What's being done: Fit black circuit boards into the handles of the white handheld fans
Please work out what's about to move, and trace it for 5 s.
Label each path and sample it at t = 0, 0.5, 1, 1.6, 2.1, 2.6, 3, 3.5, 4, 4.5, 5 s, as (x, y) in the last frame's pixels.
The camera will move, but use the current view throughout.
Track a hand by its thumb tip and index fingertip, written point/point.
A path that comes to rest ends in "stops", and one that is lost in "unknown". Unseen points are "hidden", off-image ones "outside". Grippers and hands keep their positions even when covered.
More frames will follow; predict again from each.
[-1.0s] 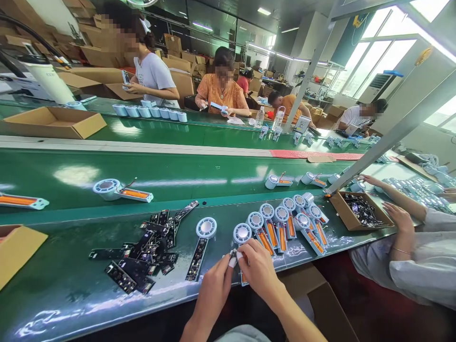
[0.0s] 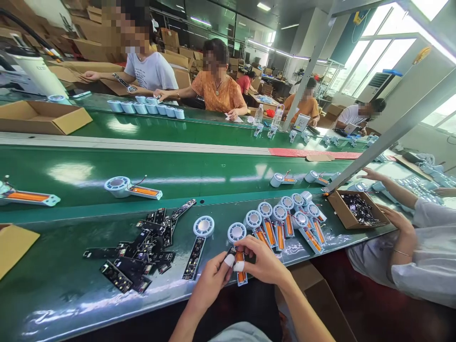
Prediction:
black circuit board: (229, 255) (223, 257) (218, 263) (216, 264) (219, 263) (221, 263) (219, 262) (217, 264) (217, 261) (217, 260) (223, 255)
left hand: (236, 255)/(231, 270) (232, 255)/(230, 268) (222, 264)/(223, 258) (222, 261)/(226, 256) (222, 263)/(228, 253) (223, 265)/(230, 254) (221, 261)/(231, 256) (217, 266)/(225, 248) (209, 273)/(230, 254) (216, 261)/(222, 251) (221, 266)/(229, 249)
right hand: (234, 263)/(232, 250) (251, 241)/(247, 241) (240, 243)/(234, 243) (233, 254)/(225, 256) (237, 251)/(230, 252) (236, 253)/(233, 259) (233, 252)/(225, 253) (247, 253)/(242, 249) (231, 246)/(227, 248) (232, 246)/(228, 249) (235, 250)/(227, 256)

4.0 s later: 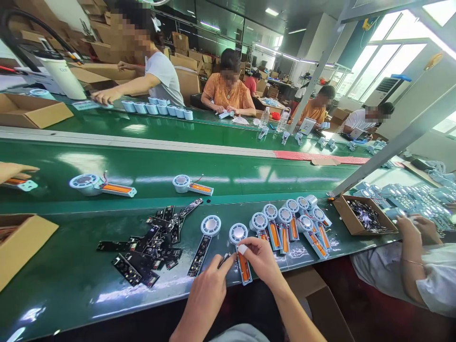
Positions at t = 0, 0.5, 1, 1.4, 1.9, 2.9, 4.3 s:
black circuit board: (223, 261) (223, 260) (229, 255) (230, 256) (231, 254) (228, 258) (259, 245)
left hand: (215, 272)/(235, 254) (222, 260)/(229, 252) (227, 266)/(235, 250) (228, 260)/(235, 249) (228, 263)/(237, 250) (230, 261)/(239, 253) (233, 248)/(232, 242)
right hand: (237, 247)/(234, 249) (239, 247)/(235, 250) (241, 251)/(233, 256) (242, 249)/(236, 252) (241, 249)/(236, 253) (239, 251)/(236, 251) (256, 248)/(253, 237)

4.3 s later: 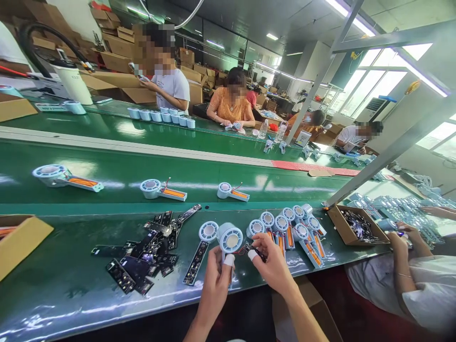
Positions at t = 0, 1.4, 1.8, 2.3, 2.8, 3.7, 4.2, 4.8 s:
pale blue-white handheld fan: (229, 253) (239, 252) (241, 253) (242, 252) (242, 249) (206, 222) (272, 178) (285, 181)
pale blue-white handheld fan with black board: (202, 249) (202, 249) (202, 249) (202, 249) (202, 249) (225, 214) (278, 176) (290, 177)
black circuit board: (256, 252) (248, 265) (249, 265) (247, 269) (244, 260) (216, 228) (275, 184) (291, 186)
pale blue-white handheld fan: (232, 192) (232, 192) (232, 192) (232, 192) (232, 192) (232, 192) (232, 192) (263, 194)
left hand: (230, 254)/(229, 249) (233, 254)/(233, 249) (230, 253)/(232, 246) (230, 255)/(229, 245) (233, 255)/(234, 247) (199, 261)/(210, 257) (205, 260)/(215, 256) (207, 258)/(215, 255)
right hand: (252, 254)/(250, 243) (242, 274)/(241, 254) (246, 274)/(242, 253) (243, 274)/(239, 247) (241, 276)/(243, 246) (226, 233)/(229, 216) (271, 184)/(274, 180) (254, 198)/(254, 195)

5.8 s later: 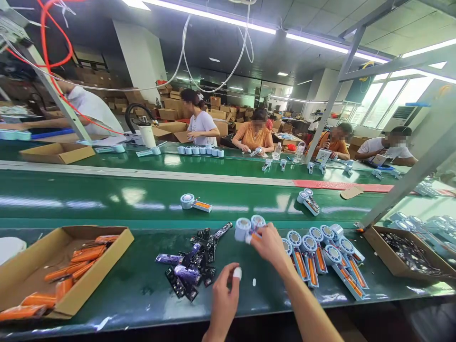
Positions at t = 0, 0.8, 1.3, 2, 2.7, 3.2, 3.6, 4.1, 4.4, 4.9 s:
pale blue-white handheld fan: (248, 236) (259, 254) (254, 259) (251, 267) (252, 270) (252, 272) (251, 277) stops
pale blue-white handheld fan: (261, 230) (272, 258) stops
black circuit board: hidden (221, 231) (233, 286) (234, 289) (239, 286) (240, 285) (231, 286) (233, 289) (236, 284) (233, 288)
left hand: (233, 268)/(239, 265) (221, 228)/(218, 222) (235, 278)/(234, 286) (238, 285)/(242, 298) (234, 291)/(243, 291) (238, 288)/(245, 293) (228, 291)/(232, 275) (234, 293)/(240, 284) (236, 283)/(242, 284) (244, 283)/(245, 287)
right hand: (251, 237)/(256, 239) (257, 270)/(253, 261) (258, 273)/(247, 270) (248, 285)/(245, 291) (248, 282)/(242, 285) (248, 281)/(240, 280) (262, 274)/(255, 276) (255, 275)/(244, 273) (249, 279)/(239, 276) (247, 286)/(238, 283)

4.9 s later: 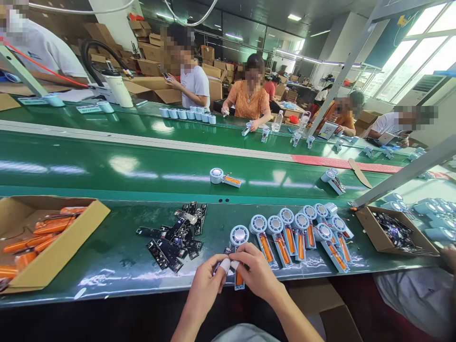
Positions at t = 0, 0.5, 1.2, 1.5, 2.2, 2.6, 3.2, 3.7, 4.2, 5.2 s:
black circuit board: (219, 263) (221, 264) (222, 263) (218, 265) (219, 263) (225, 257) (226, 262) (225, 259) (226, 260) (251, 249)
left hand: (231, 259)/(233, 261) (226, 263)/(227, 254) (225, 265)/(233, 255) (224, 263)/(233, 257) (212, 276)/(231, 258) (215, 268)/(231, 252) (225, 266)/(231, 254) (223, 262)/(233, 255) (224, 262)/(236, 258) (240, 258)/(241, 246)
right hand: (235, 261)/(225, 259) (240, 252)/(231, 254) (238, 252)/(230, 252) (235, 254)/(227, 254) (241, 251)/(231, 250) (238, 256)/(233, 258) (238, 253)/(232, 255) (235, 252)/(229, 252) (234, 253)/(228, 257) (248, 253)/(249, 242)

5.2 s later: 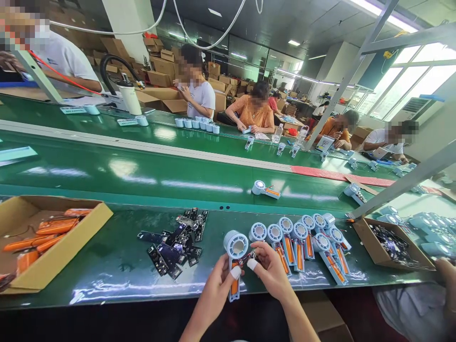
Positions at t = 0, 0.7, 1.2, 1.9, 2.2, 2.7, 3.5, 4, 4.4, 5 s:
pale blue-white handheld fan: (235, 260) (234, 265) (234, 264) (232, 258) (229, 253) (233, 243) (236, 239) stops
pale blue-white handheld fan: (261, 239) (261, 239) (261, 239) (261, 239) (261, 239) (261, 239) (264, 245) (261, 255) (258, 256) (257, 257)
black circuit board: (251, 257) (244, 286) (246, 276) (244, 271) (236, 269) (236, 252) (249, 248) stops
black circuit board: hidden hidden hidden hidden hidden hidden (209, 236) (225, 264) (224, 268) (233, 267)
left hand: (240, 265)/(240, 255) (231, 264)/(235, 260) (233, 271)/(233, 257) (230, 264)/(233, 256) (228, 260)/(224, 249) (223, 248)/(226, 255) (211, 233)/(206, 228) (234, 263)/(225, 252) (236, 268)/(232, 274) (242, 266)/(242, 262)
right hand: (248, 261)/(249, 250) (246, 286)/(251, 295) (243, 263)/(246, 287) (241, 279)/(238, 260) (240, 278)/(232, 252) (239, 264)/(237, 240) (265, 245)/(260, 246) (260, 252)/(254, 254) (256, 266)/(244, 263) (249, 268)/(239, 267)

